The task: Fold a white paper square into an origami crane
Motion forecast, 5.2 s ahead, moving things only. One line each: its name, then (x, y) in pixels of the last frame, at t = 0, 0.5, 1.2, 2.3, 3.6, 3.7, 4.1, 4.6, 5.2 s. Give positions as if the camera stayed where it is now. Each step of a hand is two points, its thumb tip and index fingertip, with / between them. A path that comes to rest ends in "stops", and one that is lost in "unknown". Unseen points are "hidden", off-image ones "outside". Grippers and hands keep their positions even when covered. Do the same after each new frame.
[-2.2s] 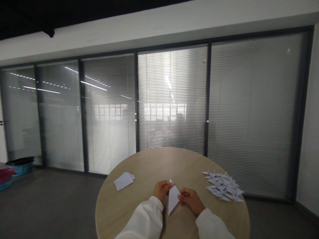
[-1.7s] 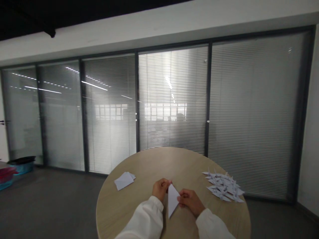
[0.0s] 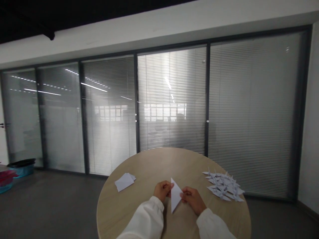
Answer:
white origami paper sheet: (175, 196) (175, 195) (180, 191) (175, 186) (175, 190) (176, 190) (177, 189) (180, 191) (180, 192)
left hand: (174, 184)/(172, 189) (174, 184)/(172, 182) (182, 196)/(179, 182) (174, 185)/(174, 183) (174, 187)/(174, 187) (175, 188)/(175, 187) (179, 192)/(179, 190) (172, 180)/(181, 189) (179, 193)/(178, 189)
right hand: (180, 193)/(181, 195) (180, 193)/(181, 195) (181, 189)/(184, 196) (182, 188)/(186, 195) (184, 200)/(178, 192) (182, 199)/(178, 193) (181, 191)/(180, 188) (183, 190)/(185, 182) (182, 190)/(183, 186)

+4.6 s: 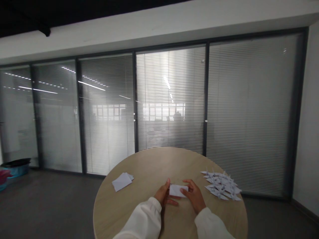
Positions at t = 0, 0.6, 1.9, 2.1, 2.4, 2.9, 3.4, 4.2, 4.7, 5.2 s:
left hand: (171, 180)/(179, 188) (177, 193)/(177, 189) (178, 194)/(176, 191) (178, 195)/(176, 191) (180, 201)/(176, 189) (175, 190)/(171, 183) (174, 186)/(171, 187) (172, 182)/(170, 186) (174, 184)/(173, 189) (177, 186)/(174, 194)
right hand: (182, 189)/(184, 182) (181, 190)/(181, 186) (179, 191)/(179, 192) (179, 192)/(179, 193) (180, 191)/(180, 193) (179, 191)/(179, 194) (179, 192)/(180, 195) (178, 193)/(179, 196) (180, 192)/(180, 193) (181, 190)/(181, 192)

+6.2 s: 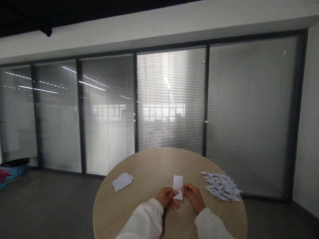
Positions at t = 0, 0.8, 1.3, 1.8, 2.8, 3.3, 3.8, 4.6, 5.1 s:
white origami paper sheet: (178, 187) (177, 187) (176, 189) (176, 191) (174, 195) (175, 194) (174, 190) (178, 191) (180, 193)
left hand: (178, 190)/(178, 198) (177, 187)/(176, 195) (176, 187)/(176, 194) (176, 186)/(174, 194) (174, 184)/(171, 191) (173, 182)/(171, 190) (172, 183)/(170, 187) (178, 193)/(176, 193) (180, 194)/(179, 196)
right hand: (181, 188)/(182, 190) (182, 188)/(181, 189) (180, 189)/(181, 191) (179, 191)/(180, 193) (178, 194)/(178, 197) (178, 194)/(179, 196) (177, 202)/(176, 186) (181, 190)/(180, 190) (181, 190)/(182, 187)

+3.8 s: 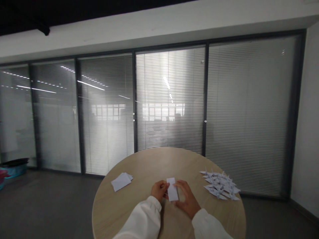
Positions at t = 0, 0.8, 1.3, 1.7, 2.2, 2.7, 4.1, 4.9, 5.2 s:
white origami paper sheet: (172, 190) (177, 191) (179, 193) (179, 194) (180, 199) (179, 197) (173, 193) stops
left hand: (171, 183)/(169, 187) (176, 192)/(175, 193) (179, 194)/(178, 195) (179, 194)/(178, 196) (180, 196)/(179, 200) (181, 202)/(179, 198) (173, 185)/(172, 190) stops
right hand: (176, 202)/(175, 186) (180, 190)/(179, 190) (180, 190)/(181, 187) (179, 190)/(179, 191) (178, 192)/(178, 193) (180, 190)/(179, 191) (179, 192)/(178, 196) stops

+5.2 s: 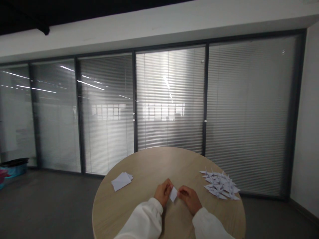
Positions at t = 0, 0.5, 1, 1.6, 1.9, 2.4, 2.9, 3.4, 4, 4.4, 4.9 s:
left hand: (173, 185)/(171, 190) (173, 185)/(172, 190) (171, 185)/(172, 183) (173, 185)/(177, 187) (175, 186)/(179, 188) (176, 188)/(178, 186) (173, 185)/(174, 184) (172, 185)/(174, 184) (175, 188)/(174, 181) (177, 191)/(174, 182) (175, 187)/(174, 182)
right hand: (179, 193)/(178, 196) (179, 193)/(178, 196) (180, 189)/(180, 193) (177, 192)/(177, 192) (177, 191)/(178, 191) (178, 190)/(178, 192) (184, 188)/(183, 188) (181, 192)/(176, 189) (177, 193)/(175, 190) (178, 189)/(175, 191) (178, 189)/(177, 193)

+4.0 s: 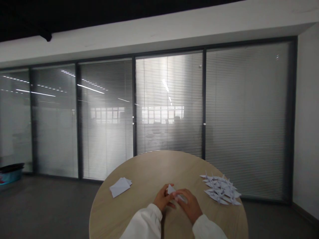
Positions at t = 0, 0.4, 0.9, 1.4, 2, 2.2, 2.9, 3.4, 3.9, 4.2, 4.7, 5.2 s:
white origami paper sheet: (174, 193) (173, 194) (175, 195) (173, 195) (180, 201) (179, 203) (176, 199) (175, 199) (172, 199) stops
left hand: (175, 193)/(174, 186) (177, 196)/(174, 187) (175, 192)/(175, 187) (176, 194)/(175, 191) (178, 204)/(178, 197) (179, 206)/(180, 197) (175, 192)/(176, 193) (173, 189)/(174, 193) (169, 186)/(171, 194) (169, 186)/(167, 195) (171, 190)/(169, 193) (172, 189)/(168, 192)
right hand: (177, 198)/(175, 195) (179, 194)/(175, 196) (179, 195)/(177, 198) (178, 197)/(177, 198) (183, 190)/(182, 191) (182, 191)/(181, 192) (181, 196)/(180, 187) (181, 195)/(180, 191) (180, 196)/(176, 195) (180, 200)/(174, 197) (180, 202)/(173, 199) (177, 195)/(176, 200)

